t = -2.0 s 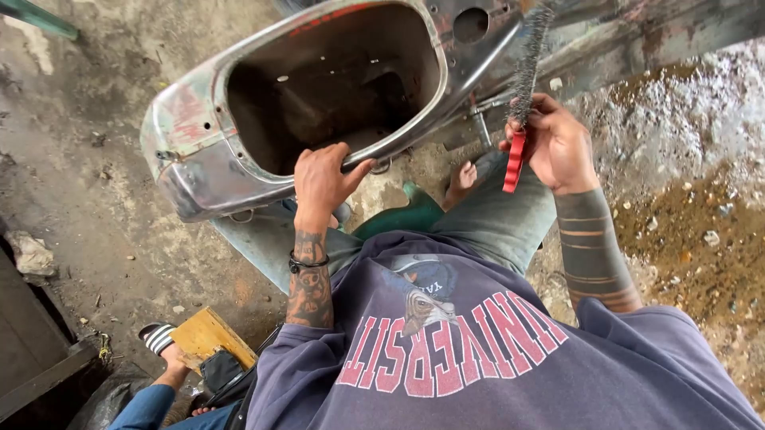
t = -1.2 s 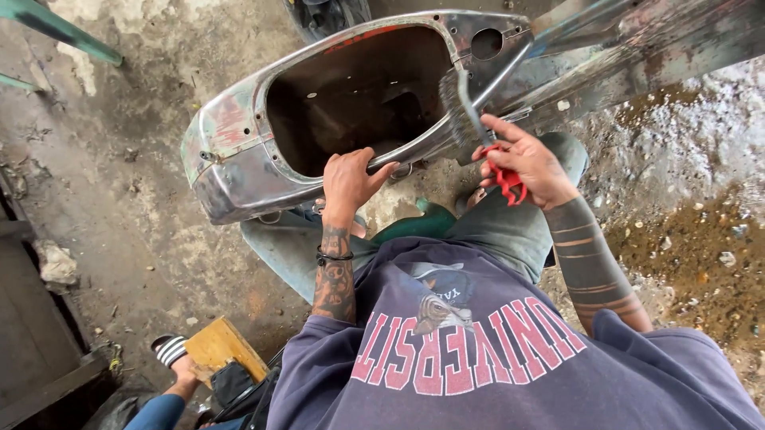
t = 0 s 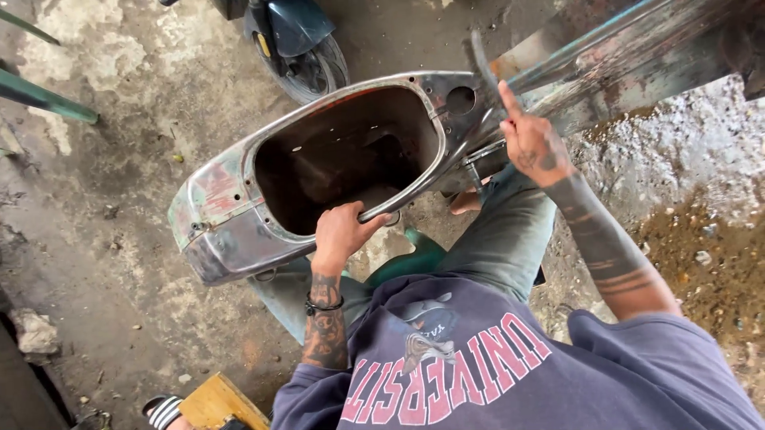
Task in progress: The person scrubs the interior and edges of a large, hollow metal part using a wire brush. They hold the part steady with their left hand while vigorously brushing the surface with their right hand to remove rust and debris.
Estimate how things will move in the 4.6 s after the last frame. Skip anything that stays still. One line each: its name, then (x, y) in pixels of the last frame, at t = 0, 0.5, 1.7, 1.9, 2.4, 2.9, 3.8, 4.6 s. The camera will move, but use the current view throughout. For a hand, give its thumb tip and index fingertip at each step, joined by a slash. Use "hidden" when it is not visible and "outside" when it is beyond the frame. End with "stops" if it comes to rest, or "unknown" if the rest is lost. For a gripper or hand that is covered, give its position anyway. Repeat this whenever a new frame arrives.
wire brush with red handle: (497, 96) (492, 86) (500, 103) (509, 98) (486, 123) (476, 140) (507, 95) (502, 111)
left hand: (387, 222)/(360, 226) (379, 200)/(360, 215) (381, 203)/(358, 212) (382, 205)/(363, 215) (374, 200)/(359, 229) (372, 201)/(360, 228) (376, 202)/(359, 207) (371, 201)/(348, 226)
right hand: (507, 126)/(503, 83) (487, 143)/(480, 99) (495, 156)/(475, 128) (517, 132)/(507, 89) (503, 148)/(482, 115) (501, 164)/(478, 132) (519, 123)/(510, 90) (517, 142)/(501, 105)

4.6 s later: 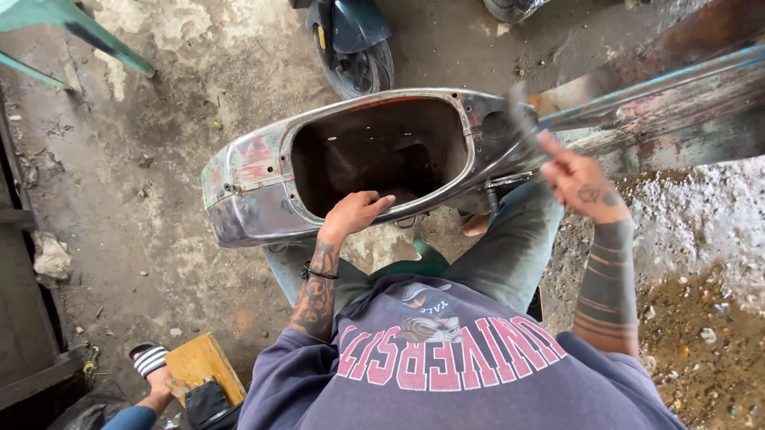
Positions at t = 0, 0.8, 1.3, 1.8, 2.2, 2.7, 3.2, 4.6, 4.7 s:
wire brush with red handle: (535, 137) (495, 137) (493, 133) (501, 143) (538, 130) (541, 137) (552, 145) (525, 124) (518, 151)
right hand: (544, 169)/(536, 131) (510, 165)/(498, 137) (508, 162)/(497, 131) (516, 178)/(502, 144) (546, 161)/(539, 127) (552, 168)/(544, 135) (552, 172)/(571, 134) (525, 159)/(535, 127) (517, 186)/(527, 154)

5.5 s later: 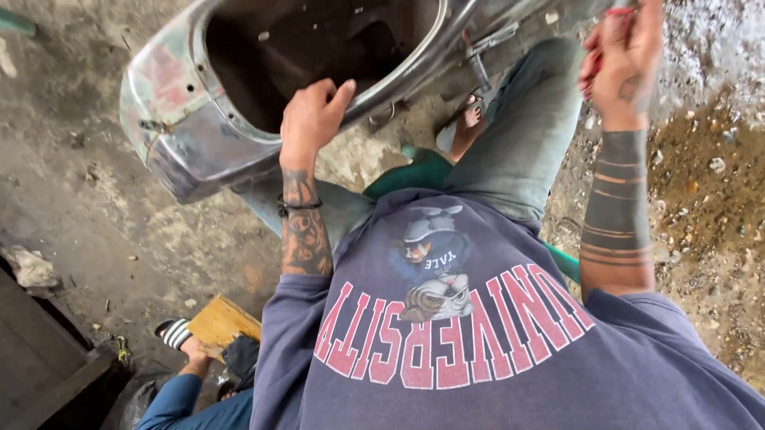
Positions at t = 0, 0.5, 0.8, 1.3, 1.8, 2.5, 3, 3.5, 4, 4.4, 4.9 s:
wire brush with red handle: (616, 18) (653, 30) (660, 28) (628, 26) (619, 12) outside outside outside outside outside outside
left hand: (350, 84)/(322, 112) (347, 85)/(324, 115) (347, 86)/(326, 116) (349, 87)/(327, 115) (349, 89)/(332, 115) (351, 91)/(336, 113) outside outside outside stops
right hand: (617, 12)/outside (658, 24)/(657, 6) (661, 30)/outside (616, 48)/outside (605, 44)/outside outside outside outside outside outside outside

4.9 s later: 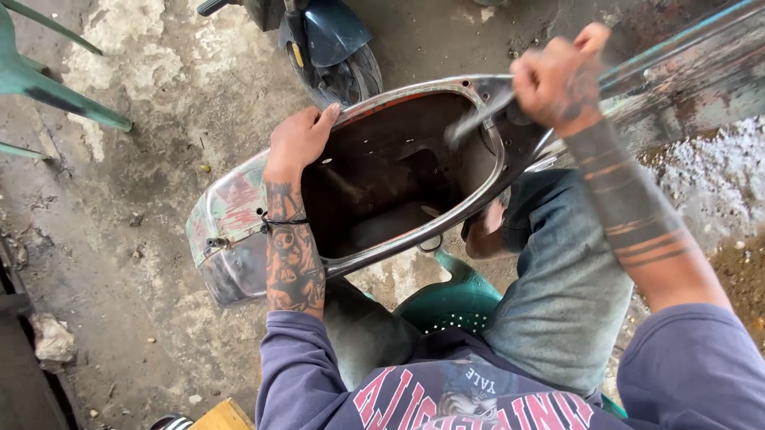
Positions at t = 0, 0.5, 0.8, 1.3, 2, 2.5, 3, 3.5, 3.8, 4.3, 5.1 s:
wire brush with red handle: (508, 98) (497, 125) (497, 118) (521, 83) (519, 94) (521, 94) (484, 124) (507, 81) (511, 81) (494, 112) (497, 88)
left hand: (333, 104)/(311, 134) (333, 105)/(312, 136) (335, 105)/(312, 136) (335, 106)/(310, 132) (335, 107)/(311, 134) (346, 116)/(316, 139) stops
right hand: (525, 58)/(520, 80) (499, 86)/(512, 106) (509, 75)/(520, 94) (538, 36)/(548, 71) (538, 54)/(538, 86) (544, 55)/(541, 86) (495, 86)/(495, 102) (527, 34)/(534, 69) (532, 30)/(533, 63) (497, 70)/(517, 91) (517, 43)/(522, 78)

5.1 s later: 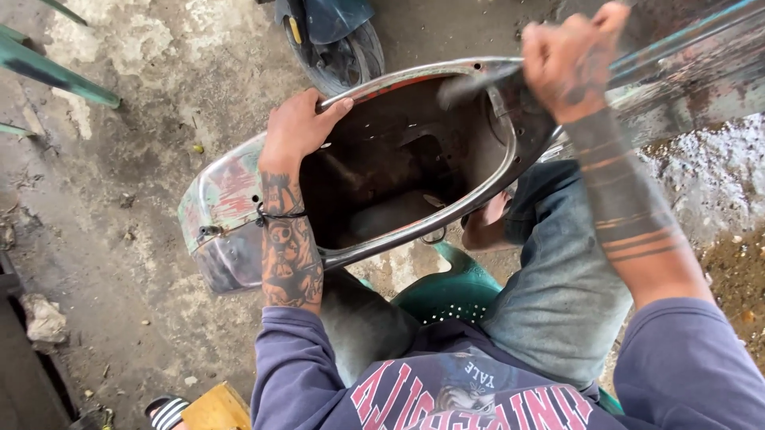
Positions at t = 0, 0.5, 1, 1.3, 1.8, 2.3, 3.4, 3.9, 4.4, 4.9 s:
wire brush with red handle: (512, 72) (544, 74) (489, 84) (483, 72) (460, 64) (387, 93) (516, 108) (486, 95) (437, 72) (400, 99)
left hand: (348, 99)/(314, 120) (326, 77)/(310, 115) (324, 74)/(318, 117) (325, 75)/(322, 114) (324, 77)/(320, 117) (326, 80)/(325, 109) (317, 81)/(323, 107) (317, 80)/(322, 109) (314, 80)/(320, 103) (303, 78)/(313, 94)
right hand: (537, 22)/(538, 61) (544, 110)/(550, 72) (499, 125)/(500, 78) (500, 131)/(495, 75) (466, 104)/(468, 57) (401, 137)/(388, 87) (524, 158)/(525, 106) (497, 143)/(500, 89) (456, 129)/(442, 72) (413, 141)/(406, 91)

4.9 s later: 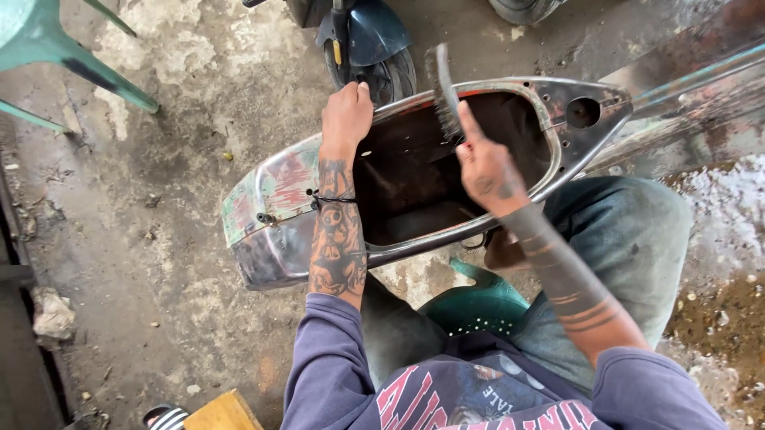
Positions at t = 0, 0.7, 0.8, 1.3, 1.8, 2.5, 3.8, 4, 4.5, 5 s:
wire brush with red handle: (454, 110) (479, 103) (432, 114) (578, 128) (563, 92) (588, 97) (564, 98) (547, 70) stops
left hand: (362, 87)/(366, 104) (361, 86)/(360, 110) (362, 87)/(361, 111) (376, 89)/(367, 118) (379, 93)/(361, 118) stops
right hand: (463, 149)/(461, 103) (473, 145)/(482, 100) (445, 155)/(447, 111) (590, 173)/(586, 121) (575, 137)/(571, 90) (595, 136)/(595, 95) (574, 135)/(571, 89) (564, 103)/(552, 61) (557, 109)/(546, 68) (562, 105)/(548, 64)

